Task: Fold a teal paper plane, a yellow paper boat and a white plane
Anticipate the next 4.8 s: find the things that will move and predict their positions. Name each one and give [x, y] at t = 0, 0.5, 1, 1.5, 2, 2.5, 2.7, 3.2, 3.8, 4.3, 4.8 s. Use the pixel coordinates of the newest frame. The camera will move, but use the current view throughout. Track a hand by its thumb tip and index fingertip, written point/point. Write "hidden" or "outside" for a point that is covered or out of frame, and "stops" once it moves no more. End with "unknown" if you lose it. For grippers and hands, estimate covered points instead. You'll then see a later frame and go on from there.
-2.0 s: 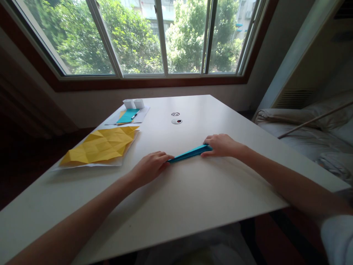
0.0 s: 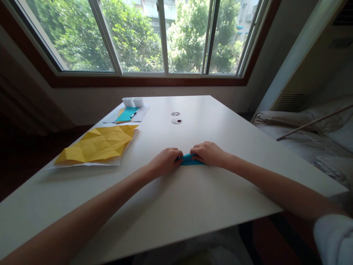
teal paper plane: [188, 159] [195, 159] [195, 140] [192, 137] [181, 134] [194, 137] [195, 134] [198, 132] [208, 126] [214, 119] [216, 120]
left hand: [181, 160]/[182, 162] [160, 164]/[160, 168] [151, 163]/[149, 166] [175, 139]/[181, 147] [163, 141]/[166, 141] [175, 143]/[175, 145] [170, 141]/[166, 138] [169, 140]/[165, 138] [183, 152]/[179, 149] [170, 149]/[168, 147] [168, 149]/[168, 147]
right hand: [193, 157]/[193, 158] [210, 157]/[210, 154] [211, 141]/[212, 141] [209, 138]/[208, 137] [210, 134]/[210, 135] [206, 138]/[205, 137] [208, 140]/[209, 137] [207, 132]/[210, 132] [202, 130]/[202, 130] [221, 121]/[219, 120] [223, 123]/[222, 122]

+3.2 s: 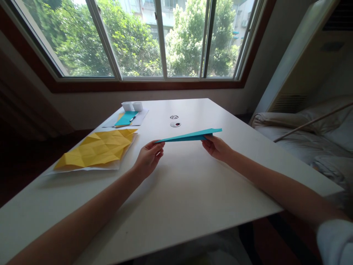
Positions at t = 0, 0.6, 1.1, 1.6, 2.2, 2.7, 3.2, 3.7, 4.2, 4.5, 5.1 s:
teal paper plane: [193, 135] [203, 129] [211, 122] [213, 123] stops
creased yellow paper sheet: [99, 148] [99, 148] [99, 148] [99, 148] [99, 148] [99, 144] [100, 140] [172, 146] [183, 164] [183, 163] [181, 169]
left hand: [166, 144]/[162, 142] [180, 155]/[176, 152] [167, 152]/[165, 150] [166, 152]/[165, 151] [139, 144]/[136, 139] unknown
right hand: [203, 135]/[206, 135] [199, 133]/[198, 134] [218, 124]/[216, 123] [220, 125]/[219, 124] [201, 141]/[200, 142] [204, 149]/[203, 151] [204, 150]/[203, 153] [208, 136]/[205, 137] [201, 165]/[195, 162] [198, 172]/[190, 165] [193, 191]/[182, 162]

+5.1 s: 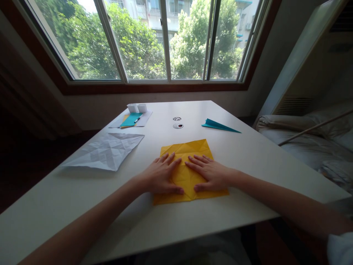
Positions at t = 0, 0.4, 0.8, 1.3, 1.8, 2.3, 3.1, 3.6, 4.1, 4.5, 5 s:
creased yellow paper sheet: [185, 169] [186, 169] [187, 167] [187, 162] [184, 159] [185, 158] [187, 167] [186, 170] stops
left hand: [182, 191]/[182, 159] [180, 177]/[176, 155] [172, 166]/[166, 149] [169, 156]/[166, 152] [167, 154]/[169, 148] [166, 158]/[169, 154] [161, 159]/[167, 159] [163, 161]/[168, 162] [175, 168]/[178, 171] [186, 172]/[185, 159] [188, 174]/[185, 158]
right hand: [195, 190]/[185, 163] [197, 173]/[189, 157] [203, 161]/[201, 146] [205, 163]/[206, 142] [204, 157]/[205, 148] [207, 153]/[205, 148] [208, 155]/[204, 156] [211, 157]/[203, 160] [203, 164]/[197, 164] [192, 172]/[186, 161] [190, 178]/[186, 157]

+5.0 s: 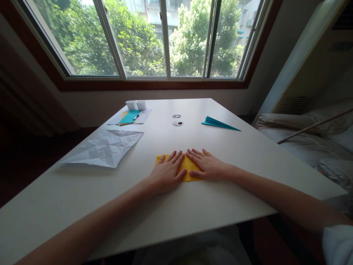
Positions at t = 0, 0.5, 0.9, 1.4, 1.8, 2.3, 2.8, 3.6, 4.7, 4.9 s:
creased yellow paper sheet: [186, 167] [187, 167] [187, 168] [186, 168] [185, 164] [184, 164] [187, 157] [186, 163] [188, 159] [190, 157]
left hand: [187, 170]/[185, 154] [182, 175]/[174, 153] [168, 183]/[165, 154] [160, 187]/[160, 153] [157, 174]/[161, 149] [157, 165]/[160, 149] [158, 163]/[159, 150] [162, 149]/[156, 150] [168, 148]/[169, 143] [168, 153]/[169, 144]
right hand: [189, 174]/[185, 153] [199, 177]/[194, 151] [211, 182]/[201, 150] [222, 185]/[206, 150] [221, 181]/[202, 151] [210, 166]/[199, 157] [211, 147]/[205, 138] [206, 177]/[204, 167] [211, 156]/[205, 151] [211, 153]/[206, 148]

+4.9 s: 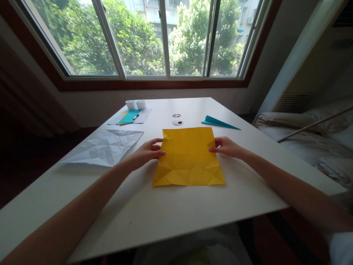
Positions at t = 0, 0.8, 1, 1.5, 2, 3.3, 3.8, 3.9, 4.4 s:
creased yellow paper sheet: [189, 156] [187, 154] [189, 162] [189, 166] [189, 168] [191, 167] [191, 168] [190, 168] [187, 168]
left hand: [166, 152]/[168, 143] [165, 151]/[165, 150] [164, 155]/[165, 154] [160, 158]/[166, 160] [178, 170]/[184, 167] [190, 176]/[188, 169] [185, 180]/[186, 168] [181, 181]/[184, 167] [159, 181]/[168, 163]
right hand: [209, 151]/[205, 147] [209, 150]/[207, 149] [210, 152]/[208, 151] [213, 152]/[204, 155] [206, 164]/[201, 158] [196, 177]/[188, 157] [203, 182]/[194, 155] [207, 182]/[197, 154] [218, 181]/[208, 155]

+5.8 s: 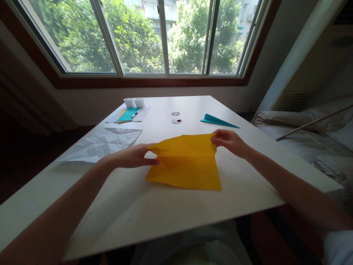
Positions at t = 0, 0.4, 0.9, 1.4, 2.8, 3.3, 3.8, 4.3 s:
creased yellow paper sheet: [186, 159] [192, 165] [187, 163] [184, 161] [184, 154] [185, 164] [185, 164] [188, 166]
left hand: [160, 162]/[167, 147] [165, 156]/[167, 146] [164, 166]/[170, 159] [156, 160]/[161, 145] [153, 154]/[152, 154] [153, 152]/[155, 153] [169, 157]/[171, 154] [188, 173]/[186, 164]
right hand: [212, 140]/[211, 140] [213, 141]/[210, 138] [210, 154]/[205, 152] [210, 156]/[206, 145] [214, 149]/[212, 149] [214, 149]/[211, 152] [210, 153]/[209, 153] [197, 165]/[191, 160]

